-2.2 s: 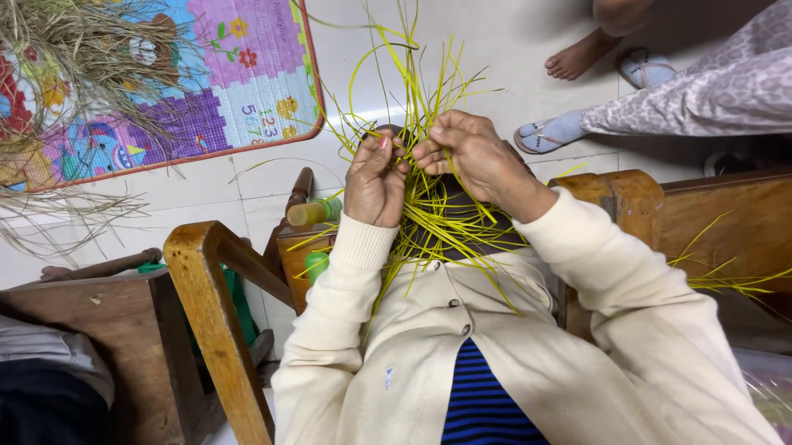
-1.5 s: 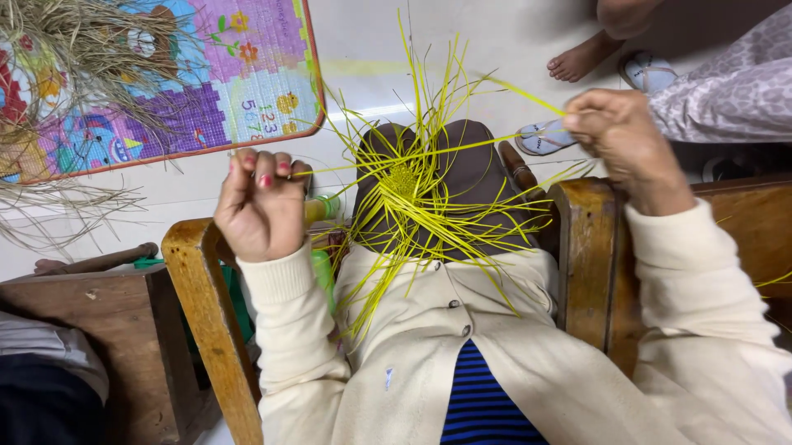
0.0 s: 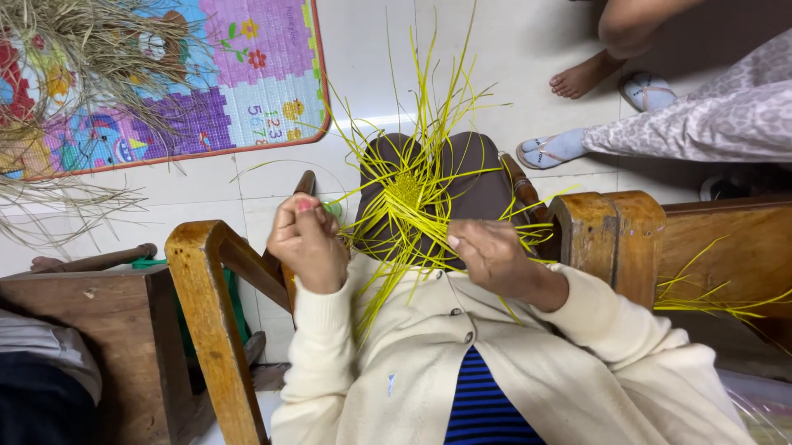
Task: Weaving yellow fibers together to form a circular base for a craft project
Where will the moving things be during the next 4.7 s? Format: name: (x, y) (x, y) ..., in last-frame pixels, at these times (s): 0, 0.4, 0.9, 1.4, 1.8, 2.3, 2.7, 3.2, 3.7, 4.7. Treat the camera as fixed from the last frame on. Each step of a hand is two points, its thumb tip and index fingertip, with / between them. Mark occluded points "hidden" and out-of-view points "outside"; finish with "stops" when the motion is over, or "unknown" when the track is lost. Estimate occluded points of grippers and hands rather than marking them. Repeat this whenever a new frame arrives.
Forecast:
single long yellow fiber strand: (394, 222) (442, 196) (463, 225) (459, 218) (444, 183) (414, 170) (434, 137) (427, 136) (442, 153) (446, 195)
left hand: (316, 201)/(329, 205) (420, 247)/(434, 245) (399, 240)/(409, 236) (406, 246)/(421, 240) (337, 301)/(350, 298) (239, 309)/(247, 298) (370, 208)/(375, 202) (423, 202)/(432, 200) (414, 216)/(428, 220) (408, 184)/(416, 179)
right hand: (452, 233)/(440, 231) (431, 240)/(425, 241) (431, 233)/(420, 231) (430, 211)/(418, 205) (537, 95)/(534, 99) (593, 56)/(588, 48) (452, 135)/(452, 130) (427, 152)/(423, 142) (451, 118)/(451, 112) (408, 175)/(406, 170)

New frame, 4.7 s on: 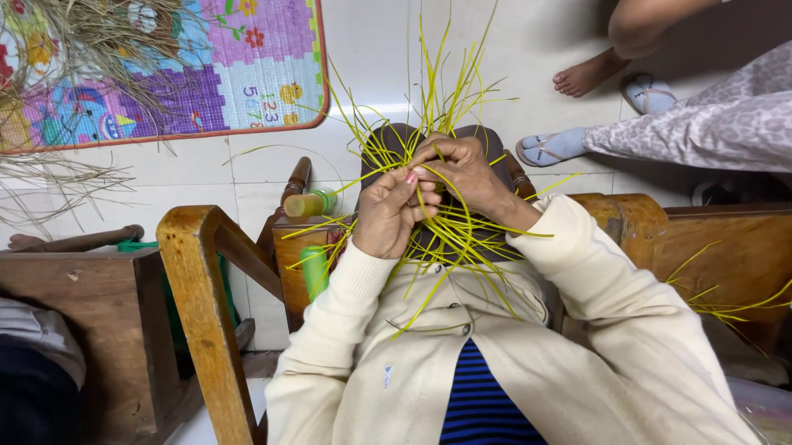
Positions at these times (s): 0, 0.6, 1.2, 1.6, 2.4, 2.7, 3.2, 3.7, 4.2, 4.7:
yellow woven fiber base: (408, 183) (408, 183) (407, 183) (406, 188) (385, 204) (399, 200) (414, 190) (404, 198) stops
single long yellow fiber strand: (453, 190) (450, 134) (637, 164) (627, 97) (489, 119) (485, 137) (439, 167) hidden hidden hidden
left hand: (415, 178)/(422, 172) (288, 178)/(297, 175) (382, 171)/(384, 175) (389, 179)/(376, 186) (362, 203)/(360, 208) (378, 198)/(377, 201) (395, 186)/(391, 190) (391, 192)/(389, 199) stops
right hand: (416, 168)/(414, 163) (530, 104)/(537, 93) (731, 151)/(695, 134) (658, 115)/(632, 100) (470, 122)/(464, 134) (477, 132)/(472, 146) (437, 161)/(435, 155) (410, 219)/(398, 206) (399, 194)/(384, 177) (394, 198)/(382, 179)

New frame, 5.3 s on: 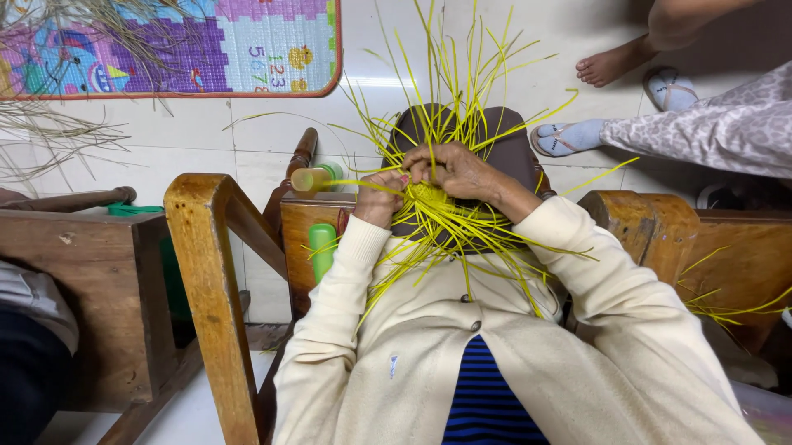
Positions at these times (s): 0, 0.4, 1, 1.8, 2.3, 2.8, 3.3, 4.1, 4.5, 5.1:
left hand: (408, 178)/(411, 182) (407, 189)/(414, 185) (408, 185)/(413, 183) (408, 183)/(411, 183) (410, 187)/(416, 184) (413, 188)/(411, 185) (411, 184)/(414, 184) (415, 190)/(416, 190) (423, 188)/(415, 178) (417, 188)/(398, 171)
right hand: (423, 176)/(403, 165) (419, 183)/(402, 171) (411, 182)/(411, 174) (414, 181)/(404, 173) (424, 187)/(417, 194) (396, 170)/(397, 177) (419, 185)/(426, 179) (434, 190)/(426, 186) (427, 186)/(422, 176) (409, 198)/(401, 201)

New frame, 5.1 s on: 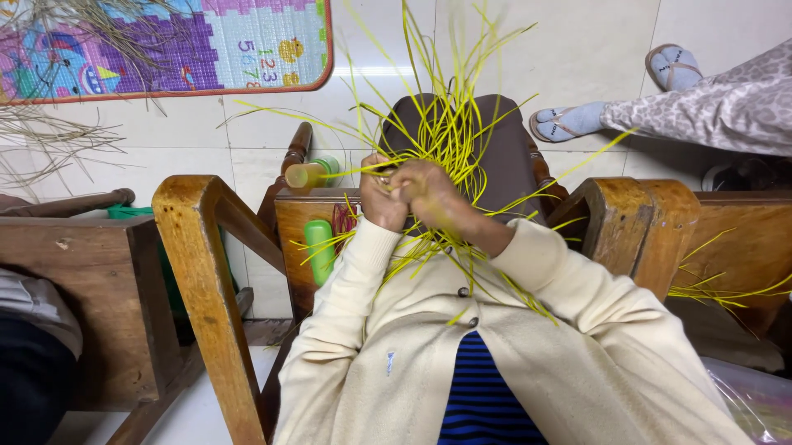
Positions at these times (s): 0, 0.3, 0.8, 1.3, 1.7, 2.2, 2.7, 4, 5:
left hand: (409, 179)/(389, 162) (406, 177)/(378, 166) (398, 181)/(398, 182) (396, 168)/(399, 162) (399, 175)/(397, 174) (388, 176)/(392, 177) (388, 171)/(396, 173) (390, 177)/(397, 178) (396, 183)/(400, 189)
right hand: (399, 190)/(391, 194) (343, 247)/(336, 248) (413, 207)/(420, 181) (410, 207)/(416, 170) (408, 208)/(411, 165) (404, 200)/(420, 131) (406, 180)/(396, 155) (416, 198)/(414, 189) (399, 178)/(392, 175)

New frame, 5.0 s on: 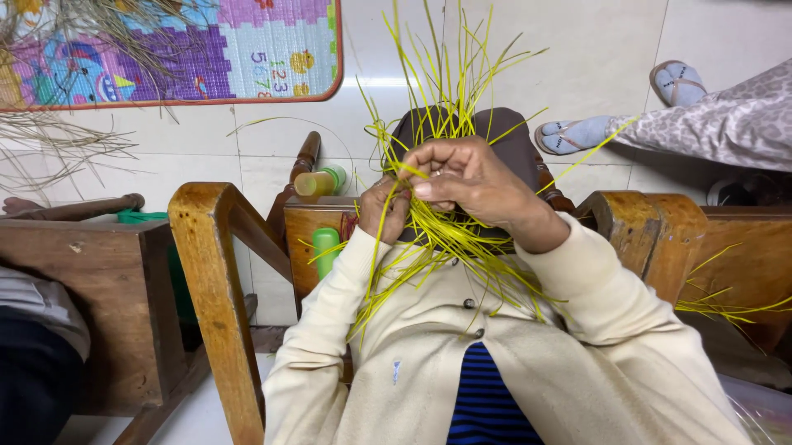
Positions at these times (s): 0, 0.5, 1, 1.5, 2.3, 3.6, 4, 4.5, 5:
yellow woven fiber base: (427, 194) (424, 193) (429, 185) (437, 188) (435, 196) (426, 210) (423, 193) stops
left hand: (406, 191)/(410, 197) (403, 192)/(411, 196) (412, 192)/(415, 191) (414, 185)/(416, 188) (422, 186)/(423, 193) (417, 200)/(418, 201) (397, 184)/(399, 190) (404, 188)/(404, 196) (412, 192)/(406, 183)
right hand: (413, 186)/(406, 184) (413, 186)/(405, 188) (437, 207)/(434, 213) (435, 197)/(426, 207) (421, 195)/(415, 199) (406, 189)/(400, 197) (433, 194)/(424, 185) (444, 252)/(442, 252) (424, 188)/(416, 164)

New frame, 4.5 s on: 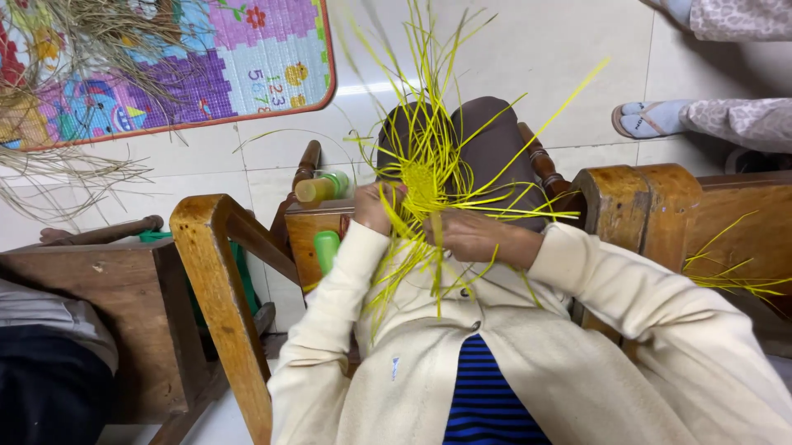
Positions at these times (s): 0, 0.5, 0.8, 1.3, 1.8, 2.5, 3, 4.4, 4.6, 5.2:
left hand: (395, 187)/(394, 195) (406, 191)/(400, 183) (408, 188)/(405, 183) (393, 167)/(395, 180) (259, 117)/(240, 122) (388, 182)/(390, 194) (390, 185)/(393, 182) (396, 187)/(401, 184) stops
right hand: (435, 245)/(434, 245) (409, 184)/(397, 162) (408, 184)/(401, 179) (404, 189)/(399, 183) (396, 197)/(389, 183) (396, 199)/(398, 189) (407, 185)/(403, 165) (410, 178)/(408, 189) (395, 165)/(392, 177) (404, 176)/(397, 178)

